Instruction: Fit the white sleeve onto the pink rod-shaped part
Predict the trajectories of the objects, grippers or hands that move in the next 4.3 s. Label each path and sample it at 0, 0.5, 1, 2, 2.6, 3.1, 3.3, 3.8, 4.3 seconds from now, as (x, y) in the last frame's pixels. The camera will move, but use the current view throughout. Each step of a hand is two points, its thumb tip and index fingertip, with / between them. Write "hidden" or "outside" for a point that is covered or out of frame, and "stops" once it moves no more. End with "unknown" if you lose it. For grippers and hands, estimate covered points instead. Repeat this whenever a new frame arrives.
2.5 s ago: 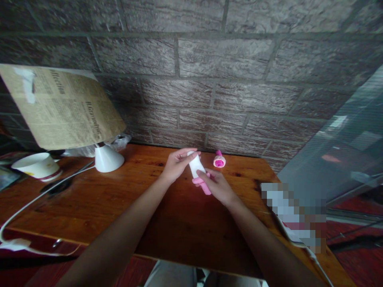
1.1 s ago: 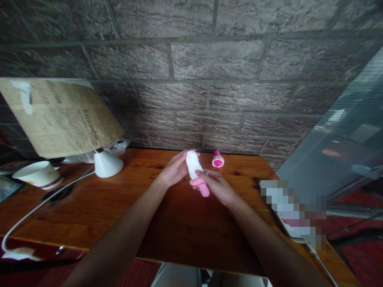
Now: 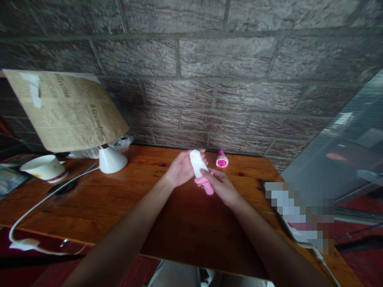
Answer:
left hand: (192, 151)/(203, 151) (193, 152)/(204, 148) (193, 151)/(204, 147) (202, 157)/(199, 151) (202, 160)/(202, 152) (206, 163)/(205, 154) (206, 165)/(205, 154) (208, 165)/(206, 155) (209, 163)/(208, 157)
right hand: (200, 170)/(197, 177) (202, 169)/(197, 176) (202, 169)/(197, 175) (205, 167)/(204, 164) (209, 166)/(206, 165) (213, 165)/(209, 164) (211, 167)/(207, 164) (216, 162)/(213, 159) (214, 164)/(212, 161)

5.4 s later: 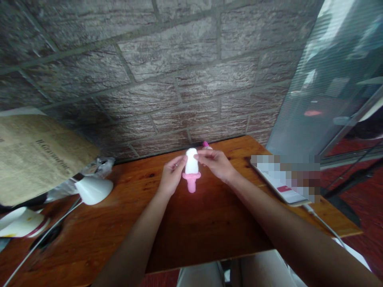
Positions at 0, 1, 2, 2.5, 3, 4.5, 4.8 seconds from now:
pink popsicle-shaped toy with white sleeve: (191, 169) (193, 169) (197, 168) (198, 163) (199, 164) (196, 161) (196, 162)
left hand: (187, 157)/(189, 156) (198, 166)/(200, 165) (203, 170)/(203, 168) (203, 169)/(202, 168) (203, 170)/(204, 174) stops
right hand: (194, 156)/(192, 157) (196, 153)/(195, 151) (198, 151)/(198, 152) (198, 152)/(201, 157) (196, 155)/(199, 158) (194, 163)/(195, 162) (193, 163)/(197, 165)

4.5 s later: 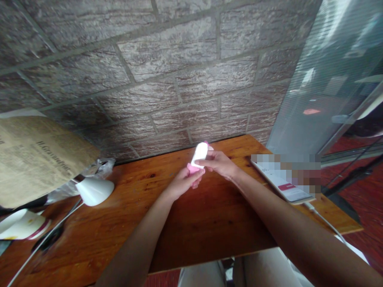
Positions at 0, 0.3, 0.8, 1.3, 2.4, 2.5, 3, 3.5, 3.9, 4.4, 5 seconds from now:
pink popsicle-shaped toy with white sleeve: (197, 162) (197, 162) (191, 155) (192, 155) (196, 151) (196, 152) (199, 151) (199, 153) (198, 156) (198, 159) (194, 158)
left hand: (206, 171)/(205, 175) (205, 171)/(204, 175) (192, 162)/(197, 161) (191, 159)/(198, 162) (196, 163)/(198, 160) (197, 164)/(198, 161) (198, 165)/(200, 161) (199, 165)/(200, 163) (196, 162)/(197, 161) (197, 165)/(198, 161) (194, 161)/(195, 158)
right hand: (195, 163)/(197, 163) (194, 164)/(198, 165) (199, 153)/(197, 157) (196, 159)/(195, 158) (197, 157)/(195, 156) (198, 155)/(197, 157) (197, 155)/(196, 158) (196, 158)/(196, 161) (199, 154)/(196, 154) stops

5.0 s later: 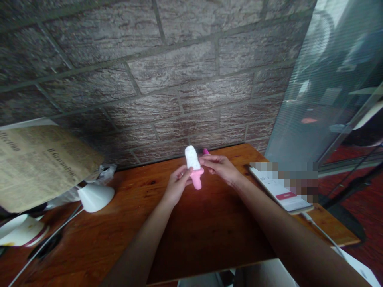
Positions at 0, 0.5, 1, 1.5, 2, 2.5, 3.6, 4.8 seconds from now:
pink popsicle-shaped toy with white sleeve: (194, 167) (193, 167) (194, 169) (203, 176) (206, 179) (208, 181) (213, 184) (210, 180)
left hand: (194, 169)/(194, 166) (194, 170)/(193, 163) (193, 170)/(192, 163) (203, 178)/(202, 170) (204, 179)/(205, 170) (207, 180)/(206, 171) (214, 184)/(213, 178) (210, 180)/(210, 174)
right hand: (200, 163)/(198, 163) (201, 166)/(198, 163) (200, 168)/(197, 165) (206, 157)/(203, 153) (207, 154)/(202, 152) (210, 147)/(201, 157) (220, 142)/(217, 162) (218, 141)/(207, 151)

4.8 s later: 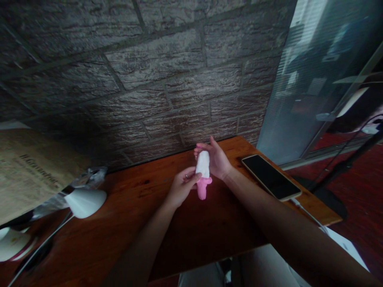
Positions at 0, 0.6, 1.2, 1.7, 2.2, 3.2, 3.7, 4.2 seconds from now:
pink popsicle-shaped toy with white sleeve: (203, 175) (189, 167) (189, 166) (191, 168) (190, 170) (189, 169) (189, 169) (185, 168)
left hand: (202, 174)/(203, 169) (188, 165)/(187, 161) (182, 161)/(185, 161) (187, 164)/(188, 162) (188, 164)/(187, 161) (186, 163)/(185, 160) (187, 165)/(185, 161) (182, 164)/(181, 160)
right hand: (208, 134)/(199, 146) (190, 159)/(189, 158) (191, 159)/(190, 157) (191, 157)/(191, 157) (190, 158)/(189, 159) (189, 162)/(188, 162) (236, 170)/(245, 156) (187, 150)/(186, 156)

